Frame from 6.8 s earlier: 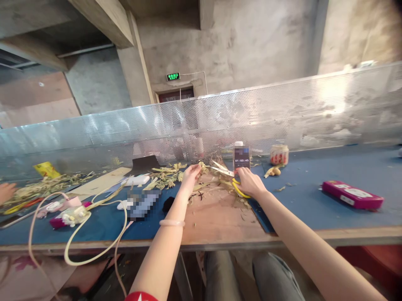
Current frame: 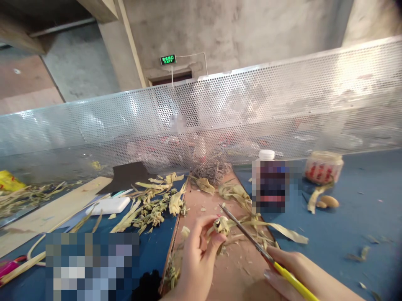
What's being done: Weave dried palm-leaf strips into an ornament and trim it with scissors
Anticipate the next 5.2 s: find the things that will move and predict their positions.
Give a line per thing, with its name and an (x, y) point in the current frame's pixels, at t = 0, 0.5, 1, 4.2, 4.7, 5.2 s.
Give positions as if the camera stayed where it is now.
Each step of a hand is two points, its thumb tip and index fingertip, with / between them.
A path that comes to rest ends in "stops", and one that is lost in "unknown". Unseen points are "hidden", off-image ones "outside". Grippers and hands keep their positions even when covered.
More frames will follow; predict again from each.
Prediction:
yellow-handled scissors: hidden hidden (269, 258) hidden hidden (275, 237)
woven palm-leaf ornament: (222, 226) (224, 228) (224, 224) hidden (227, 233) (214, 216)

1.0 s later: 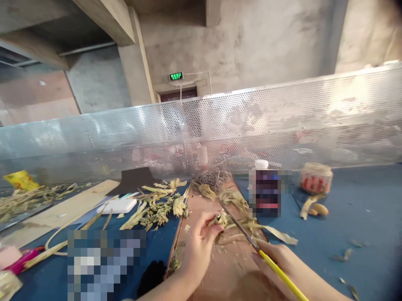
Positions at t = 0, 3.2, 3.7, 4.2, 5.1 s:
yellow-handled scissors: (260, 252) hidden hidden (267, 235) (257, 230)
woven palm-leaf ornament: (222, 219) hidden (224, 225) (214, 213) (228, 219)

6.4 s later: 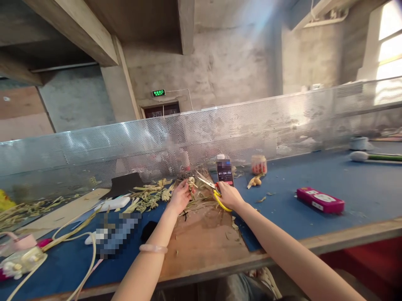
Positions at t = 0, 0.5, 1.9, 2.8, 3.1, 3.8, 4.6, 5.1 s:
right hand: (214, 192)/(219, 190) (209, 197)/(214, 199) stops

